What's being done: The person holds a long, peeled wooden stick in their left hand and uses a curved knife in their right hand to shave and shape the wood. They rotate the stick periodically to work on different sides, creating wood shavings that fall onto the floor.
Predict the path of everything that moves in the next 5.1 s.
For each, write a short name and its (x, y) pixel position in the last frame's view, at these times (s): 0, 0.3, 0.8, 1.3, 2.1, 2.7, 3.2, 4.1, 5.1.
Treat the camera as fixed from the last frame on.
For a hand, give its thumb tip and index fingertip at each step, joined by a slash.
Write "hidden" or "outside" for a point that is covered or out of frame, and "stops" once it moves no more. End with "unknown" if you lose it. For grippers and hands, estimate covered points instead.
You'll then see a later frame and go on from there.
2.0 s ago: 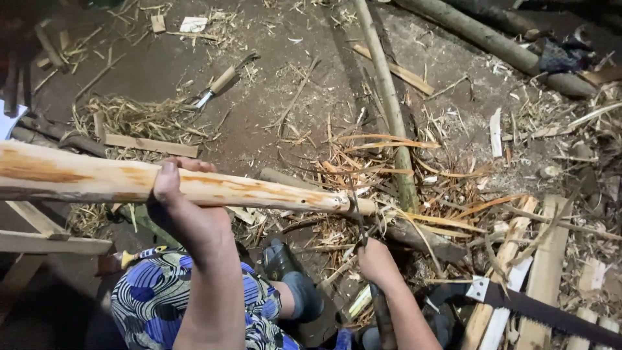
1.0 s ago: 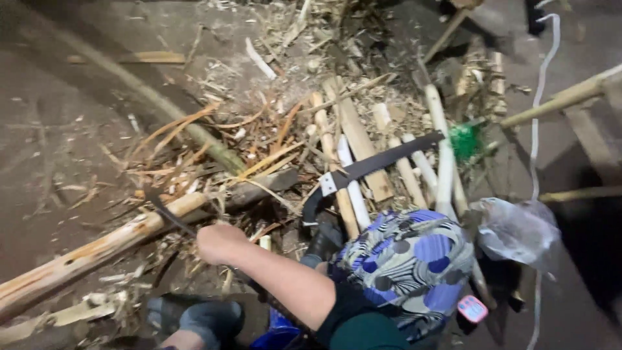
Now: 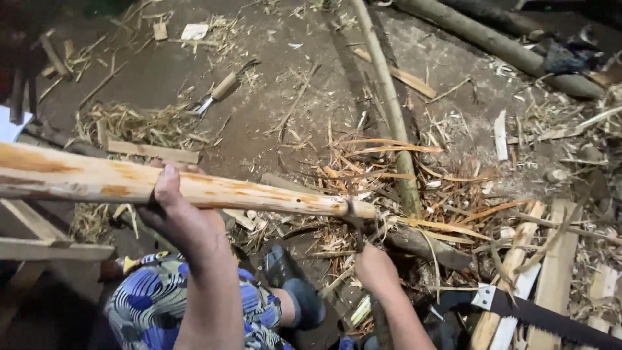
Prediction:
long peeled wooden stick: (190, 190) (156, 188) (167, 189) (136, 184) (94, 266) (93, 289) (111, 301) (125, 287) (146, 94)
curved hooked knife: (360, 236) (379, 236) (374, 240) (384, 237) (377, 227) (366, 234) (363, 241) (352, 251) (398, 236)
left hand: (169, 175)/(148, 171) (173, 179)/(167, 172) (171, 177)/(149, 176) (196, 184)/(188, 168) (137, 265)/(133, 241) (152, 287)/(145, 257) (153, 329)/(163, 283) (157, 306)/(160, 267) (335, 192)/(321, 181)
right hand: (363, 259)/(357, 267) (383, 260)/(380, 268) (373, 263)/(370, 270) (372, 247)/(374, 264) (378, 248)/(374, 262) (362, 260)/(359, 254) (365, 268)/(369, 278) (357, 271)/(359, 273) (392, 263)/(379, 262)

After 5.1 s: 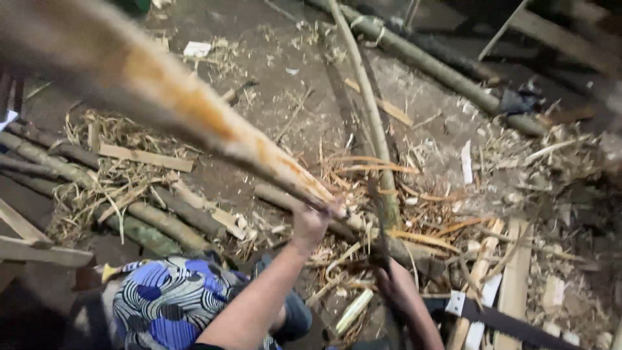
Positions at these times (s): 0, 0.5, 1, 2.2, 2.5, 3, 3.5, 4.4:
long peeled wooden stick: (185, 102) (403, 117) (410, 215) (345, 239) (340, 235) (336, 224) (376, 209) (244, 222)
curved hooked knife: (383, 243) hidden hidden (445, 283) (439, 285) (436, 283) (437, 285) (381, 249)
left hand: (336, 196)/(324, 187) (355, 219)/(358, 176) (420, 231)/(414, 202) (284, 277)/(299, 277) (264, 291)/(268, 270) (262, 249)/(259, 267) (345, 222)/(335, 175) (191, 191)/(172, 187)

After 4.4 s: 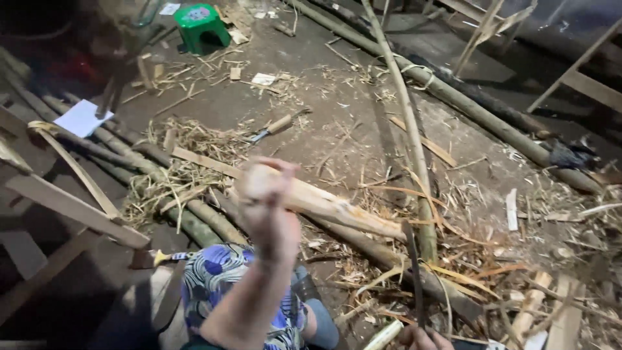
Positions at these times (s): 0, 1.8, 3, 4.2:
long peeled wooden stick: (321, 204) (350, 230) (358, 223) (360, 230)
curved hooked knife: (416, 272) hidden (336, 250) (372, 248)
left hand: (287, 174)/(272, 170) (320, 223)/(294, 212) (316, 223)/(292, 209) (313, 234)/(296, 216)

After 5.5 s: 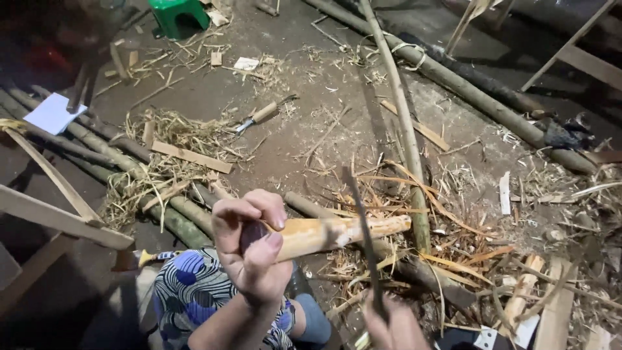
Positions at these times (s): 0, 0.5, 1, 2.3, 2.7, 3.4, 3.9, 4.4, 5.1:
long peeled wooden stick: (323, 234) (325, 232) (320, 234) (315, 244) (321, 224) (323, 214) (305, 196) (275, 199) (225, 204)
curved hooked knife: (367, 241) (325, 256) (322, 262) (358, 253) (348, 245) (379, 239) (382, 234) (345, 254) (332, 253)
left hand: (275, 238)/(254, 219) (254, 242)/(248, 228) (245, 238)/(254, 230) (263, 232)/(238, 226) (254, 220)/(230, 210) (247, 208)/(227, 195) (250, 170)/(231, 167) unknown
right hand: (362, 299)/(359, 313) (352, 325)/(340, 301) (336, 317)/(335, 311) (355, 290)/(359, 297) (356, 292)/(351, 292) (375, 267)/(368, 276) (380, 265)/(377, 272) (346, 294)/(348, 299) (338, 286)/(338, 293)

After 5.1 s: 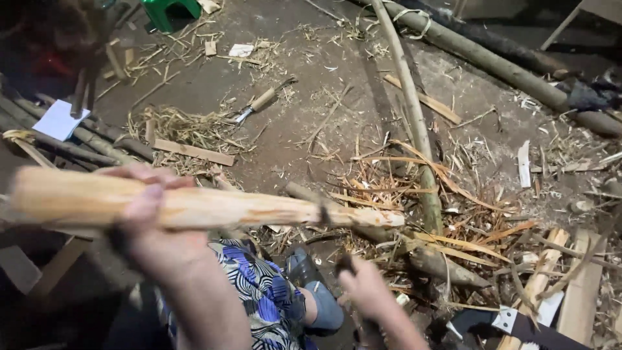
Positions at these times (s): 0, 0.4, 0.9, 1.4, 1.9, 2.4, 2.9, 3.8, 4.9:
long peeled wooden stick: (204, 207) (215, 222) (215, 217) (173, 223) (173, 229) (199, 228) (193, 228) (192, 231) (185, 223)
curved hooked knife: (335, 243) (380, 242) (378, 252) (302, 260) (369, 247) (335, 244) (345, 247) (366, 254) (324, 272)
left hand: (164, 190)/(128, 172) (73, 217)/(70, 203) (83, 202)/(78, 186) (110, 198)/(83, 190) (116, 220)/(86, 196) (132, 240)/(107, 208) (147, 235)/(120, 201) (96, 257)/(108, 200) (47, 255)/(130, 186)
right hand: (343, 277)/(343, 284) (380, 272)/(376, 277) (379, 283)/(375, 288) (316, 298)/(318, 299) (368, 278)/(367, 287) (345, 296)/(344, 300) (352, 294)/(351, 298) (371, 293)/(362, 293) (326, 314)/(320, 314)

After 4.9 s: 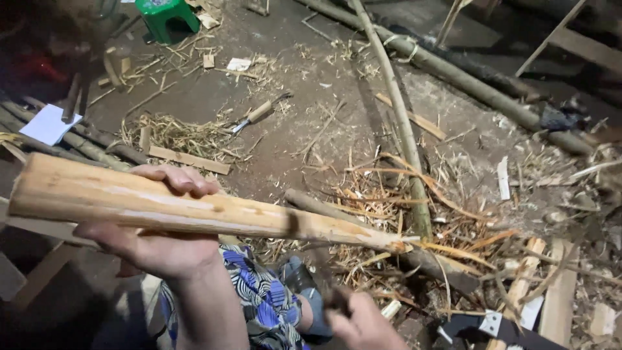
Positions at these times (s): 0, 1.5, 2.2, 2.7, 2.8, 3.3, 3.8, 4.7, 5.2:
long peeled wooden stick: (209, 214) (218, 209) (215, 209) (221, 209) (220, 210) (207, 204) (200, 209) (191, 217) (206, 213)
curved hooked knife: (323, 272) (295, 252) (375, 244) (370, 244) (381, 250) (334, 243) (332, 250) (382, 247) (374, 248)
left hand: (89, 237)/(160, 178) (106, 208)/(144, 181) (108, 213)/(146, 185) (135, 187)/(130, 180) (136, 184)/(129, 179) (161, 187)/(115, 178) (167, 188)/(120, 182) (156, 200)/(151, 183) (136, 212)/(154, 177)
right hand: (325, 313)/(319, 313) (317, 316)/(316, 319) (374, 284)/(368, 284) (367, 283)/(365, 281) (377, 282)/(374, 289) (340, 296)/(343, 302) (344, 301)/(344, 306) (377, 276)/(368, 283) (373, 285)/(364, 281)

